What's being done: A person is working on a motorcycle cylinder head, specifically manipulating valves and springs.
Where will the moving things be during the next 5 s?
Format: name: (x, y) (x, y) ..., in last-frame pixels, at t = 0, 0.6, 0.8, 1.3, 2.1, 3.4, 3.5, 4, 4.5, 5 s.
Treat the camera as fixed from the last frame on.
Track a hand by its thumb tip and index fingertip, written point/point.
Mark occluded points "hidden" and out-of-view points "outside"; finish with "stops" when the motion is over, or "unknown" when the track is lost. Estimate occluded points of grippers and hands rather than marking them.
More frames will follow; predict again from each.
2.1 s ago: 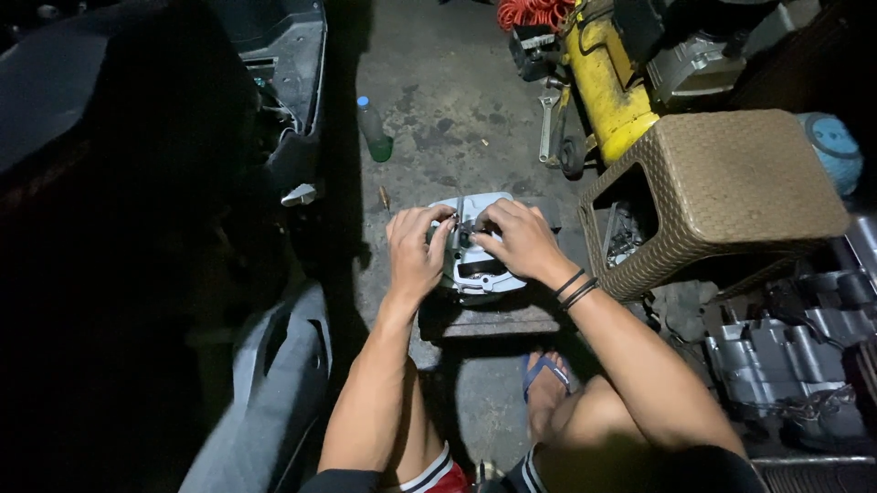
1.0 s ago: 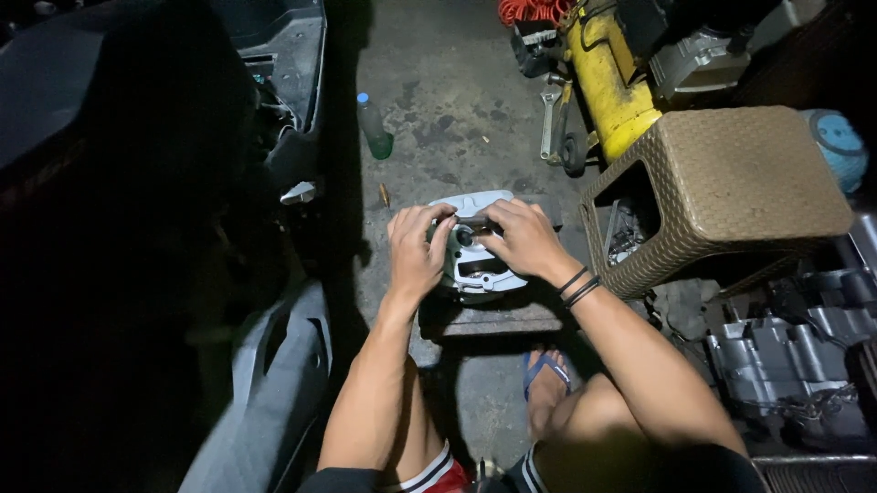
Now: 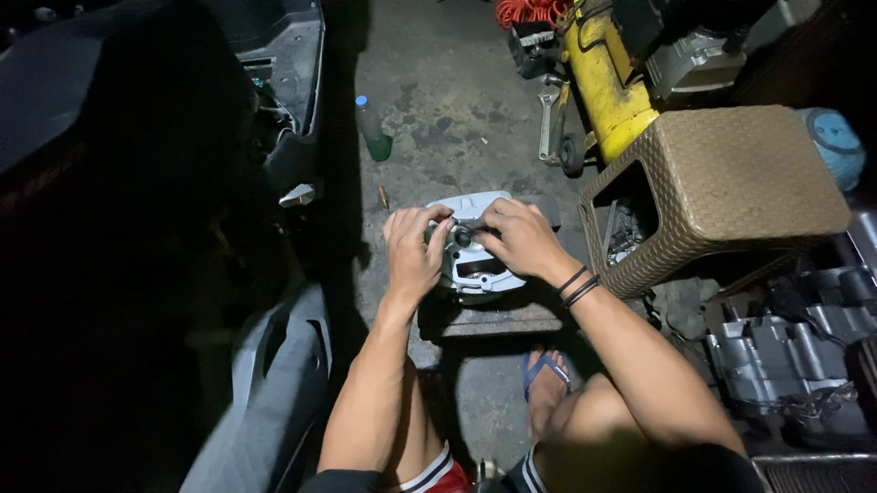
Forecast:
left hand: (452, 222)/(450, 212) (452, 222)/(449, 212) (454, 222)/(451, 212) (450, 219)/(451, 209) (451, 220)/(451, 209) (455, 225)/(456, 214) (459, 227)/(459, 217) (453, 228)/(448, 210) (426, 216)/(427, 213) (454, 238)/(452, 229)
right hand: (480, 238)/(484, 232) (478, 238)/(482, 233) (479, 239)/(484, 230) (475, 235)/(477, 235) (484, 231)/(475, 226) (489, 228)/(478, 224) (491, 220)/(479, 211) (500, 215)/(494, 210) (487, 259)/(488, 263) (493, 239)/(493, 225)

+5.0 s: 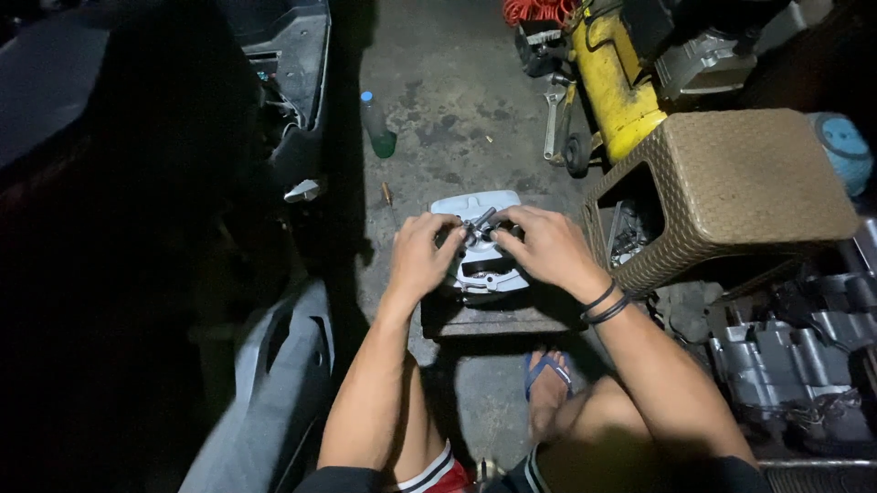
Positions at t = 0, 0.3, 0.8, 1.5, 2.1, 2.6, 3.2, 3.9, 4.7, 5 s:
right hand: (500, 237)/(501, 223) (501, 232)/(502, 202) (511, 221)/(526, 237) (512, 223)/(514, 228) (505, 224)/(506, 189) (519, 190)/(514, 202) (507, 221)/(501, 200) (543, 180)/(540, 179) (493, 217)/(493, 188) (489, 223)/(489, 189)

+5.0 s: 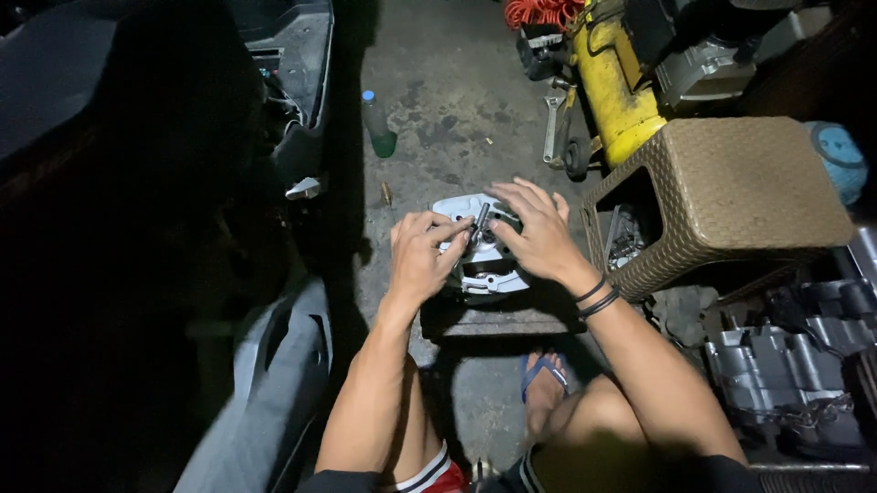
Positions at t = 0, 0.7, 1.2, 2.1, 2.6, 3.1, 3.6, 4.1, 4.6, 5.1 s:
right hand: (491, 223)/(491, 190) (496, 227)/(490, 201) (572, 192)/(559, 153) (504, 235)/(502, 209) (495, 229)/(493, 206) (512, 203)/(513, 219) (502, 217)/(522, 169) (493, 230)/(507, 247) (498, 225)/(497, 217) (496, 232)/(518, 240)

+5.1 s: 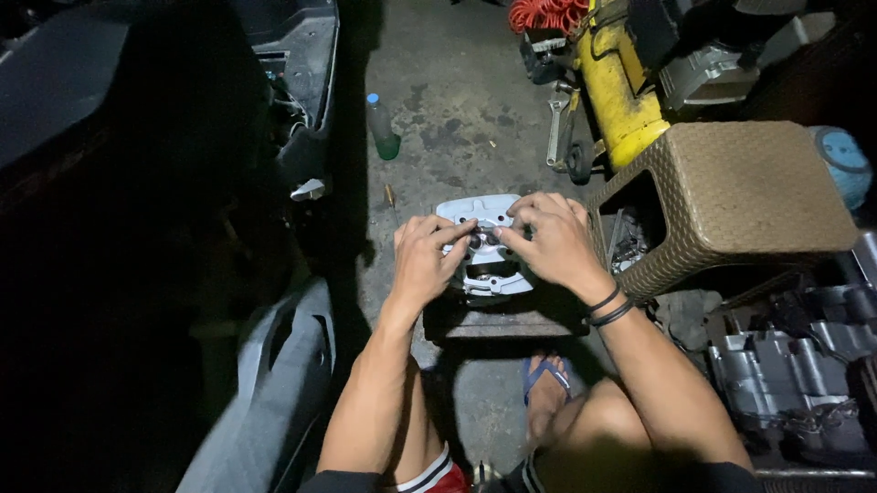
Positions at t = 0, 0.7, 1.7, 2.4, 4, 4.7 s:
metal T-handle valve tool: (484, 230) (482, 231) (481, 229) (478, 230) (372, 228) (372, 228)
left hand: (466, 240)/(475, 225) (465, 238)/(471, 229) (468, 239)/(471, 229) (468, 238)/(472, 224) (759, 468)/(710, 472) (646, 373)/(618, 373)
right hand: (499, 233)/(521, 241) (501, 237)/(498, 225) (522, 229)/(527, 195) (483, 220)/(499, 212) (719, 246)/(740, 231) (518, 221)/(527, 200)

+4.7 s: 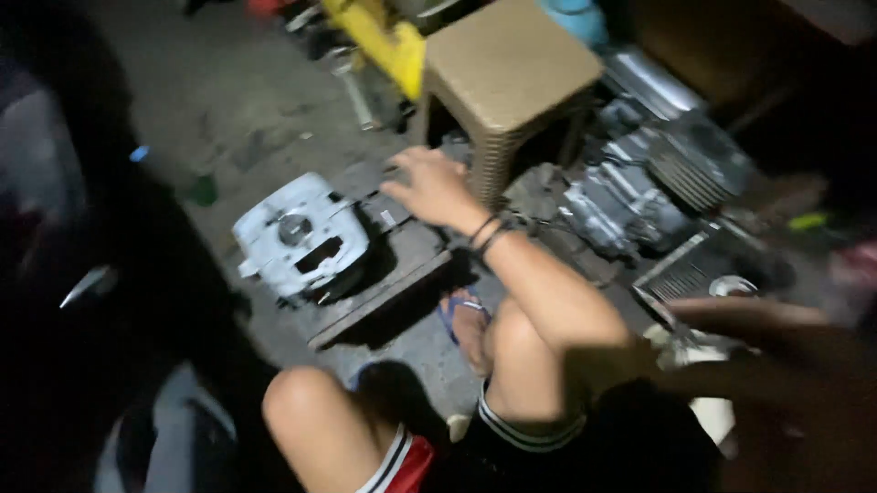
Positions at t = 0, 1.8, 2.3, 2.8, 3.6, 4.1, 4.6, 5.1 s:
metal T-handle valve tool: (292, 229) (292, 229) (292, 229) (292, 229) (357, 234) (391, 247) (390, 238) (392, 238)
right hand: (389, 182)/(398, 161) (467, 228)/(463, 205) (460, 221)/(460, 199) (401, 226)/(398, 204) (415, 239)/(418, 199) (439, 184)/(448, 166) (426, 208)/(428, 192) (421, 207)/(439, 204)

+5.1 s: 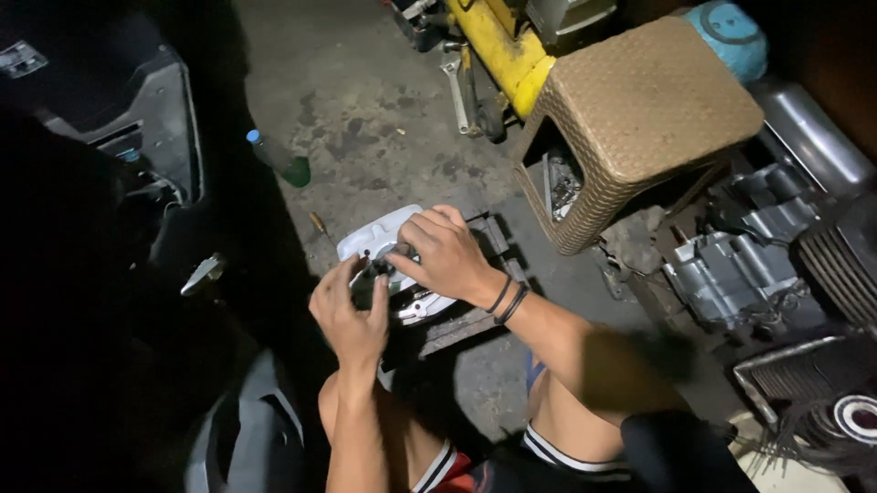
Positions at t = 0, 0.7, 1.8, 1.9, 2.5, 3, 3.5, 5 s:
left hand: (386, 277)/(358, 257) (356, 284)/(319, 257) (370, 278)/(350, 248) (364, 278)/(340, 242) (360, 262)/(355, 243) (331, 267)/(334, 283) (355, 276)/(350, 266) (351, 279)/(341, 258)
right hand: (389, 253)/(408, 249) (390, 258)/(388, 233) (398, 249)/(396, 237) (394, 258)/(396, 243) (395, 256)/(398, 240) (398, 238)/(402, 208) (406, 247)/(404, 228) (407, 246)/(405, 224)

